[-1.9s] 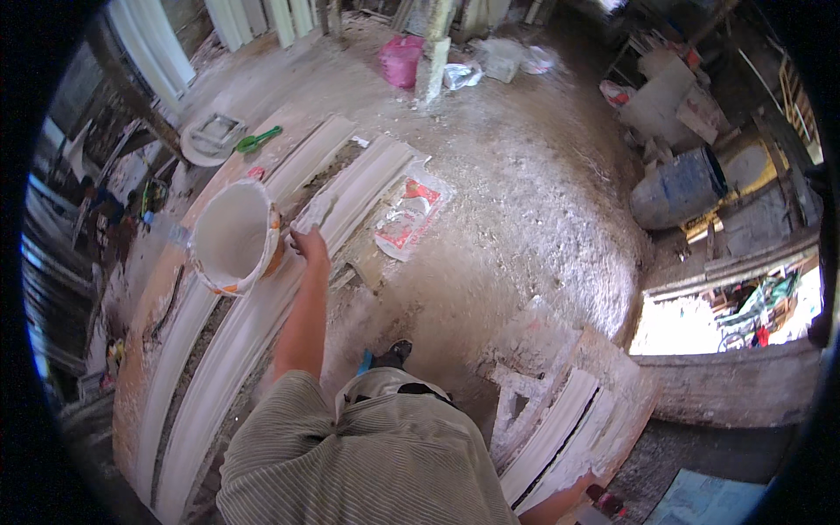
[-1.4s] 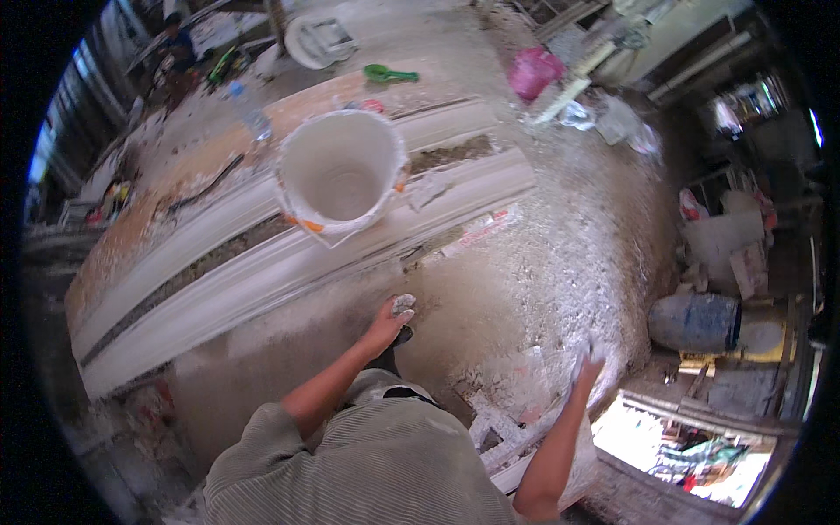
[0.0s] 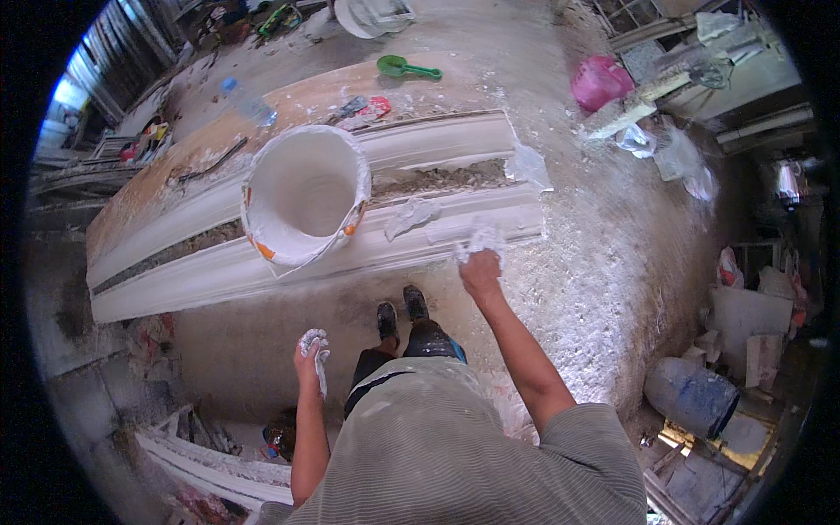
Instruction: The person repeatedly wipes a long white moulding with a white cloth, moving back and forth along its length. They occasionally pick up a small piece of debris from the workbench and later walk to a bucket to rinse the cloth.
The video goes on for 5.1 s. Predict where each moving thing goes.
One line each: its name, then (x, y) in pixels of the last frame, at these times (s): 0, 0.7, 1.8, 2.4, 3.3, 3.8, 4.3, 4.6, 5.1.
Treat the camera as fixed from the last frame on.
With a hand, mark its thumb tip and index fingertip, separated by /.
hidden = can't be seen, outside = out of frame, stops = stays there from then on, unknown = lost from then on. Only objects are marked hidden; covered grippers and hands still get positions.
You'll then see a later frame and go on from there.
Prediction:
left hand: (317, 342)/(315, 332) (318, 341)/(317, 333) (301, 387)/(297, 378) (232, 399)/(230, 391) (232, 428)/(229, 424) (264, 462)/(267, 463) (374, 467)/(388, 461) (433, 502)/(447, 496) (510, 502)/(523, 503)
right hand: (449, 258)/(459, 257) (488, 251)/(498, 244) (352, 291)/(366, 279) (419, 255)/(434, 254) (203, 317)/(193, 308) (167, 359)/(164, 362) (254, 481)/(255, 488) (308, 511)/(309, 516) (326, 514)/(329, 517)

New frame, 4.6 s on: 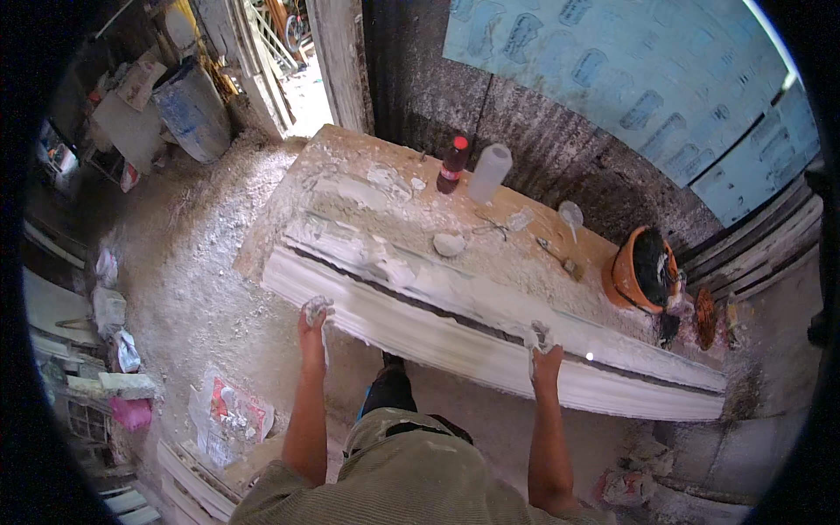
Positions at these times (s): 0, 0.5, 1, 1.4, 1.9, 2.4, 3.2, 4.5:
plaster-covered flat scraper: hidden (310, 174) (312, 168) (275, 168) (267, 188) (279, 218) (318, 230) (581, 333)
left hand: (323, 313)/(315, 301) (315, 187)/(308, 172) (319, 178)/(307, 165) (270, 176)/(281, 169) (264, 198)/(256, 193) (276, 221)/(274, 224) (317, 236)/(315, 239) (587, 339)/(577, 337)
right hand: (532, 350)/(542, 336) (511, 332)/(517, 319) (508, 328)/(515, 315) (475, 297)/(482, 292) (437, 281)/(438, 267) (338, 218)/(339, 207) (345, 229)/(356, 221) (588, 327)/(593, 320)

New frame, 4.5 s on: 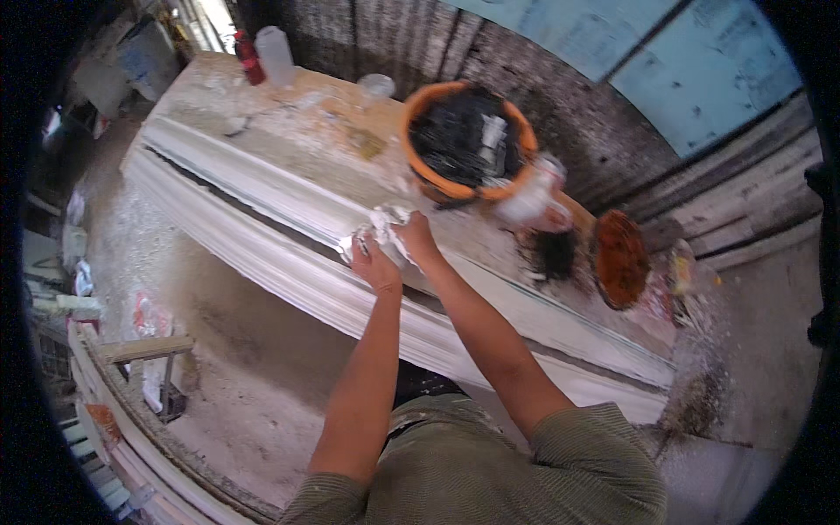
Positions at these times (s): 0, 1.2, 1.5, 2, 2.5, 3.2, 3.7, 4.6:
plaster-covered flat scraper: (373, 231) (640, 358) (649, 365) (677, 383) (674, 352) (559, 462) (357, 491) (127, 351)
left hand: (370, 236)/(368, 237) (643, 365)/(631, 362) (659, 372)/(649, 369) (678, 386)/(673, 383) (666, 365)/(667, 355) (561, 473)/(565, 460) (371, 501)/(372, 488) (138, 374)/(139, 356)
right hand: (392, 227)/(408, 221) (641, 359)/(642, 349) (648, 364)/(650, 354) (665, 378)/(666, 375) (653, 369)/(655, 363) (593, 349)/(592, 342) (460, 272)/(466, 268) (289, 201)/(296, 201)

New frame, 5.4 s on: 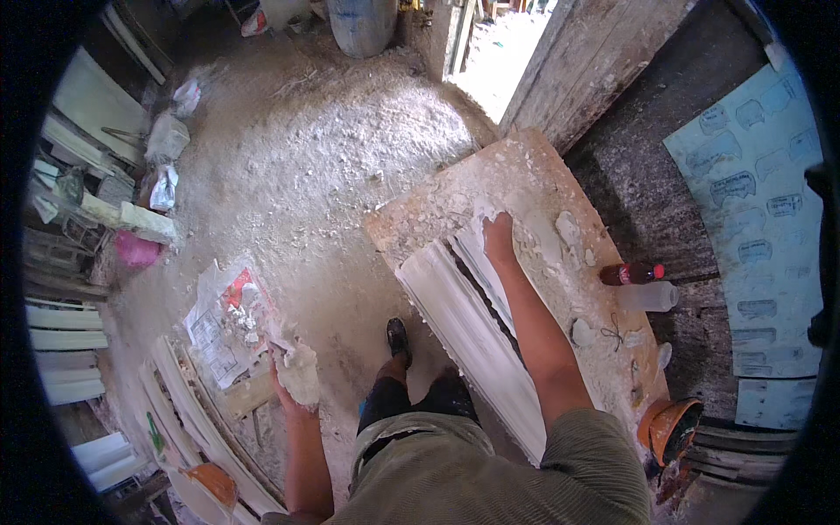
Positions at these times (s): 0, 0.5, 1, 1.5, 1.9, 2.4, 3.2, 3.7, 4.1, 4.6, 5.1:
plaster-covered flat scraper: (280, 333) (377, 235) (438, 214) (472, 207) (529, 213) (458, 149) (458, 205) (458, 206) (468, 214) (488, 249) (565, 359)
left hand: (272, 351)/(282, 334) (345, 249)/(363, 242) (410, 215)/(429, 214) (443, 201)/(456, 207) (502, 194)/(500, 196) (435, 147)/(431, 150) (447, 210)/(438, 205) (450, 213)/(439, 207) (459, 222)/(450, 214) (484, 259)/(468, 251) (560, 368)/(551, 357)
right hand: (476, 225)/(482, 220) (479, 246)/(482, 237) (508, 204)/(514, 186) (502, 214)/(513, 209) (505, 234)/(516, 211) (498, 218)/(502, 215) (489, 223)/(491, 211) (484, 252)/(483, 241) (488, 214)/(492, 208) (505, 247)/(513, 238) (585, 359)/(583, 347)

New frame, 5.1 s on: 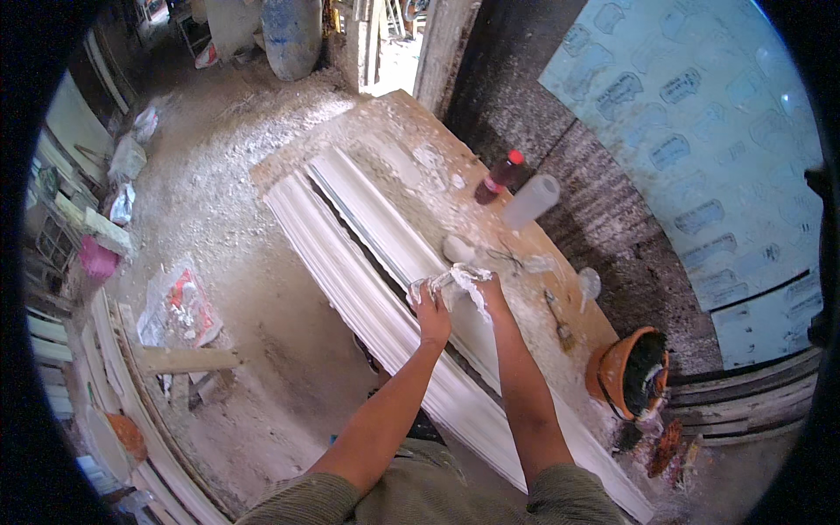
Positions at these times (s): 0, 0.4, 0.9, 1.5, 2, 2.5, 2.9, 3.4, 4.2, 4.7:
plaster-covered flat scraper: (442, 281) (518, 365) (576, 439) (615, 477) (640, 502) (637, 507) outside (644, 514) outside outside
left hand: (438, 292)/(427, 282) (515, 376)/(506, 366) (577, 445)/(569, 438) (619, 485)/(614, 480) (637, 507)/(631, 504) (642, 516)/(637, 513) outside/(653, 523) outside/(640, 517) outside outside
right hand: (464, 276)/(463, 267) (533, 363)/(532, 353) (591, 436)/(591, 426) (623, 473)/(627, 464) (645, 503)/(647, 495) (632, 510)/(634, 505) (631, 521)/(632, 517) (632, 513)/(635, 505) (597, 476)/(602, 466) (542, 418)/(546, 408)

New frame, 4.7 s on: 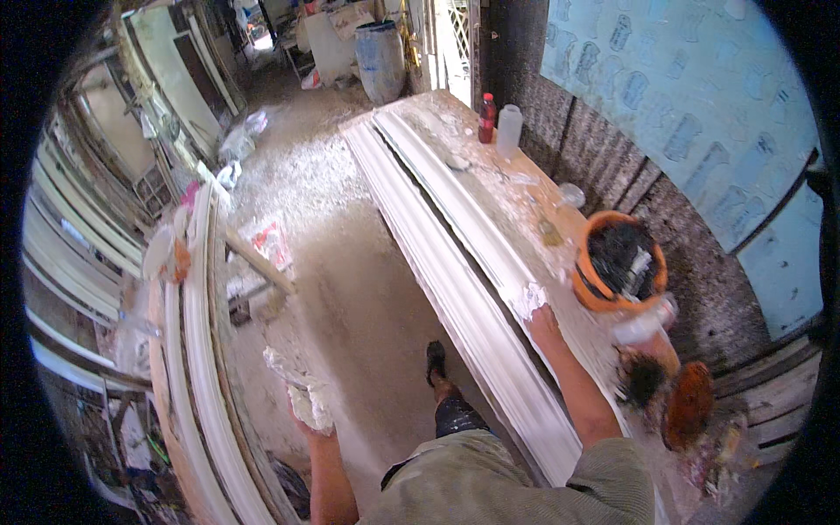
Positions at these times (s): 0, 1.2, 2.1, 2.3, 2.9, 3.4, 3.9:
plaster-covered flat scraper: (282, 366) (344, 119) (393, 123) (396, 125) (402, 134) (403, 137) (437, 175)
left hand: (288, 394)/(295, 377) (331, 122)/(337, 125) (383, 121)/(382, 122) (384, 123)/(382, 124) (393, 131)/(390, 132) (390, 126)/(387, 128) (430, 172)/(425, 172)
right hand: (526, 322)/(532, 312) (399, 129)/(404, 130) (406, 123)/(415, 124) (408, 128)/(418, 127) (414, 133)/(425, 131) (422, 152)/(425, 145) (457, 177)/(469, 178)

